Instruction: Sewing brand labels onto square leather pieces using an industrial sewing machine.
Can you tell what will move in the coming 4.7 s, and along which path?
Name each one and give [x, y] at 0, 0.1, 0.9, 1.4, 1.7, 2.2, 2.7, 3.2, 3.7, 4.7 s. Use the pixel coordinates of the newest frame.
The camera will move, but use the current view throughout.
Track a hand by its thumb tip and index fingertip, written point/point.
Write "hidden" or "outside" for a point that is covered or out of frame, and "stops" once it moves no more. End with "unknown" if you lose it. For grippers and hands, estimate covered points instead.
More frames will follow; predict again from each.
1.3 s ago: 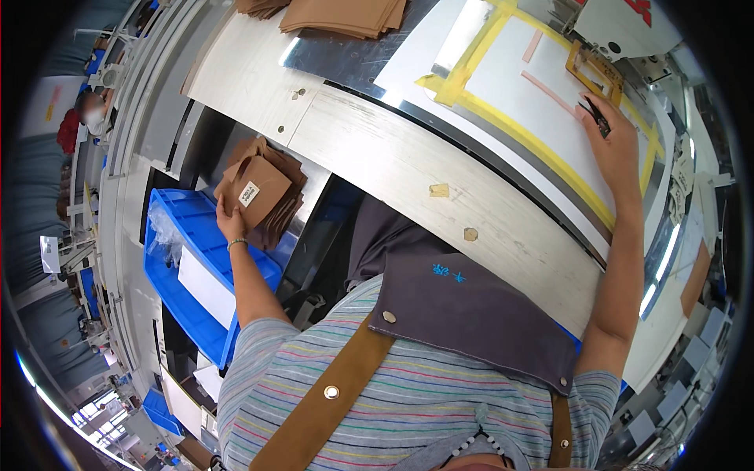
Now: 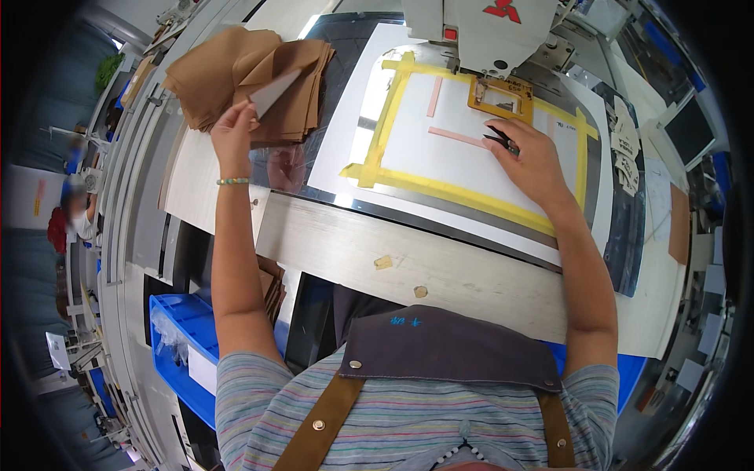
brown square leather piece: [280, 80] [265, 71] [395, 93] [412, 91] [401, 88] [406, 86] [422, 82] [429, 85] [507, 112] [508, 117]
black thread snips: [502, 139] [506, 137] [437, 149] [427, 151] [422, 150] [427, 152] [438, 140] [457, 143] [535, 172] [549, 187]
left hand: [255, 108]/[257, 104] [242, 90]/[244, 86] [382, 138]/[393, 122] [412, 99]/[419, 77] [387, 49]/[379, 30] [425, 108]/[441, 88] [403, 68]/[396, 50] [373, 122]/[388, 109] [433, 129]/[447, 121] [422, 138]/[440, 122]
right hand: [489, 144]/[491, 124] [489, 140]/[492, 119] [448, 141]/[446, 139] [438, 143]/[437, 141] [434, 142]/[434, 141] [442, 144]/[440, 141] [449, 136]/[448, 133] [474, 138]/[470, 134] [548, 170]/[543, 162] [553, 187]/[542, 160]

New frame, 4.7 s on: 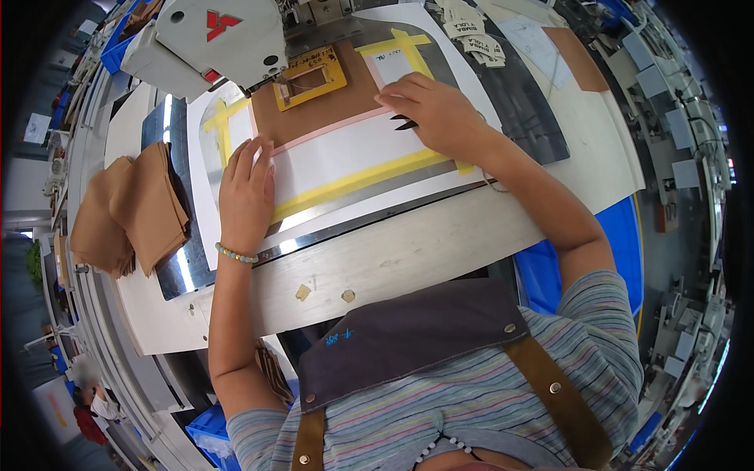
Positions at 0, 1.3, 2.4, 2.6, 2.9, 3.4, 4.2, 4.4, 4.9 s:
black thread snips: [405, 121] [425, 86] [338, 88] [315, 114] [320, 105] [336, 103] stops
cream brand label: hidden [482, 45] [316, 73] [293, 94] [293, 89] [304, 89] [297, 90] [294, 91] [301, 90]
left hand: [265, 169]/[269, 145] [266, 175]/[269, 148] [281, 163]/[279, 138] [291, 152]/[291, 124] [304, 131]/[299, 101] [305, 122]/[299, 94] [295, 124]/[292, 98] [277, 133]/[277, 109] [261, 155]/[267, 134]
right hand: [410, 118]/[381, 104] [431, 83]/[408, 63] [349, 74]/[334, 69] [322, 101]/[315, 98] [332, 96]/[315, 94] [351, 96]/[325, 91] [334, 99]/[302, 97] [337, 95]/[302, 96] [343, 98]/[306, 97]

